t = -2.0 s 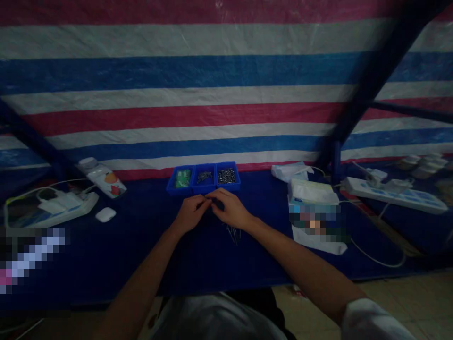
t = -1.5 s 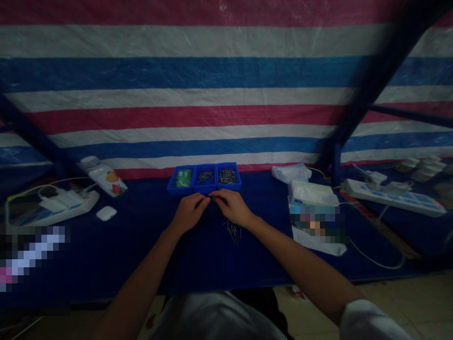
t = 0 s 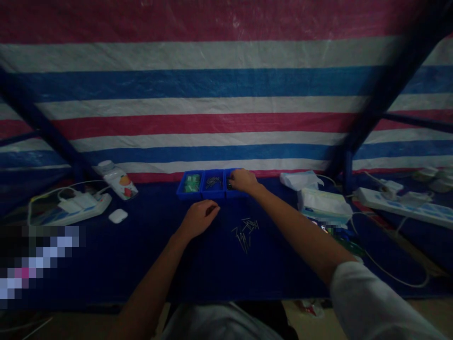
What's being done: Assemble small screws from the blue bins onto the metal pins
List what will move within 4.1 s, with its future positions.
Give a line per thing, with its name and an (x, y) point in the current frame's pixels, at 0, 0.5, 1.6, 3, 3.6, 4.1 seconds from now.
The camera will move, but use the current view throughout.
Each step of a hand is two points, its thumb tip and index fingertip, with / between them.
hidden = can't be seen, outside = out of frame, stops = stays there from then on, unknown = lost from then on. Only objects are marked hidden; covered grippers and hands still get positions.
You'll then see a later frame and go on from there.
small dark screw: hidden hidden hidden (226, 226) (221, 223) (220, 217)
right hand: (231, 180)/(232, 179) (229, 175)/(229, 172) (227, 199)/(223, 200) (234, 227)/(227, 228) (232, 227)/(222, 226) (231, 221)/(218, 220)

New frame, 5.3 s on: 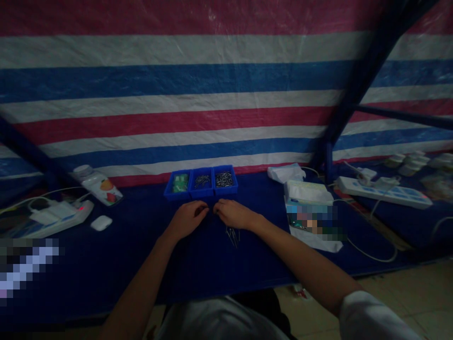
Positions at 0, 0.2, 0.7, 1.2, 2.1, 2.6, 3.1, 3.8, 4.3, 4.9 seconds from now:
small metal screw: hidden hidden hidden hidden hidden (229, 217) (217, 207) (219, 194) hidden hidden
left hand: (208, 209)/(209, 208) (208, 209)/(209, 209) (212, 210)/(211, 214) (210, 206)/(210, 214) (203, 203)/(207, 207) (204, 203)/(208, 207) (210, 208)/(210, 206) (196, 197)/(202, 196) (190, 193)/(196, 195) (205, 202)/(205, 204)
right hand: (221, 213)/(214, 213) (220, 213)/(212, 213) (211, 204)/(214, 208) (212, 200)/(214, 205) (231, 217)/(231, 208) (235, 219)/(230, 216) (223, 207)/(216, 207) (219, 188)/(221, 197) (213, 198)/(215, 200) (233, 221)/(227, 216)

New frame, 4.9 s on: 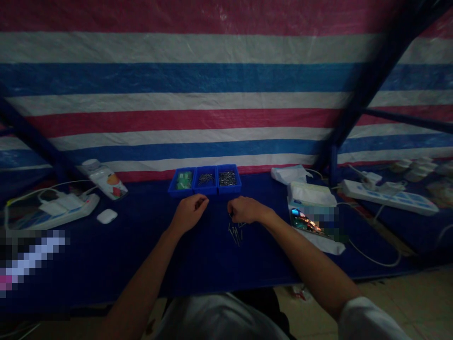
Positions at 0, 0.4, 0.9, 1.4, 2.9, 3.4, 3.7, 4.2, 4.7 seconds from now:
small metal screw: hidden (229, 219) (219, 207) (215, 202) hidden hidden hidden hidden hidden
small metal screw: hidden hidden hidden hidden (228, 221) (216, 205) (216, 200) (219, 188) hidden
right hand: (236, 219)/(229, 214) (233, 221)/(228, 219) (224, 206)/(219, 205) (217, 200)/(216, 201) (236, 219)/(227, 217) (221, 204)/(216, 204) (217, 197)/(219, 200) (218, 189)/(219, 189) (222, 222)/(223, 212)

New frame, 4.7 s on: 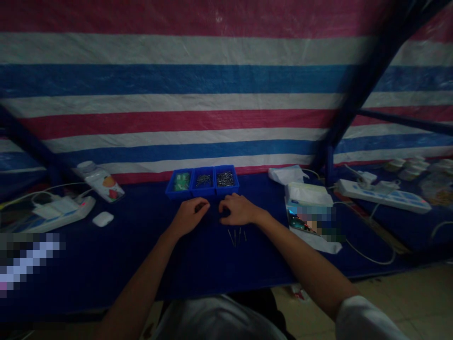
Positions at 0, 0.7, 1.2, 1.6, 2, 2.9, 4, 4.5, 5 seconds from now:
small metal screw: hidden (221, 211) (212, 204) (212, 203) (214, 190) hidden hidden hidden hidden
small metal screw: hidden hidden hidden hidden hidden hidden (228, 214) (221, 205) (226, 207)
left hand: (210, 204)/(211, 206) (211, 205)/(211, 206) (215, 209)/(216, 214) (214, 207)/(213, 213) (201, 196)/(203, 199) (205, 199)/(206, 203) (208, 201)/(208, 204) (209, 202)/(213, 204) (207, 200)/(209, 203)
right hand: (220, 223)/(221, 213) (227, 216)/(220, 212) (213, 204)/(209, 200) (213, 204)/(212, 204) (213, 189)/(213, 187) (232, 217)/(228, 211) (233, 216)/(227, 214) (217, 199)/(225, 206) (226, 209)/(226, 204)

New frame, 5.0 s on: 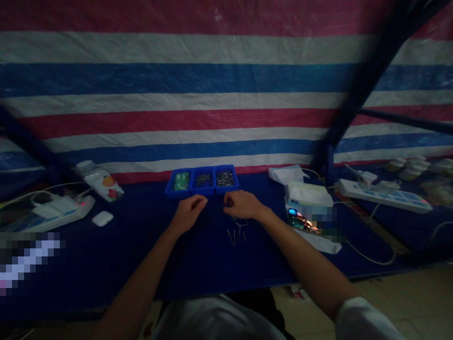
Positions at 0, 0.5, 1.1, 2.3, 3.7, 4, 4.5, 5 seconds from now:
small metal screw: (226, 207) (226, 211) (216, 203) (215, 209) hidden hidden hidden hidden
left hand: (207, 199)/(208, 203) (209, 201)/(209, 203) (207, 201)/(208, 206) (213, 207)/(214, 212) (196, 192)/(201, 196) (197, 192)/(202, 196) (199, 193)/(203, 197) (201, 194)/(205, 198)
right hand: (225, 209)/(226, 204) (230, 217)/(225, 212) (214, 198)/(221, 206) (220, 213)/(218, 211) (232, 223)/(233, 219) (230, 223)/(229, 220) (228, 227)/(227, 223) (224, 245)/(225, 243)

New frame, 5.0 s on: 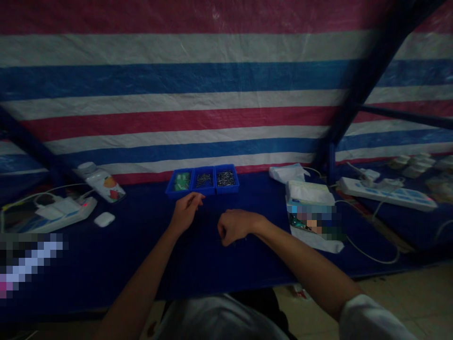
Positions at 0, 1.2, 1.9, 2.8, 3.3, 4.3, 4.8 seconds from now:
long metal screw: (223, 242) (226, 195) hidden hidden hidden hidden hidden
thin metal screw: hidden hidden hidden (233, 232) (232, 228) (215, 205) (223, 205)
right hand: (225, 246)/(225, 243) (225, 182)/(230, 193) (237, 219)/(237, 216) (234, 220)/(234, 218) (232, 228)/(233, 224) (222, 211)/(210, 206) (216, 196)/(227, 205)

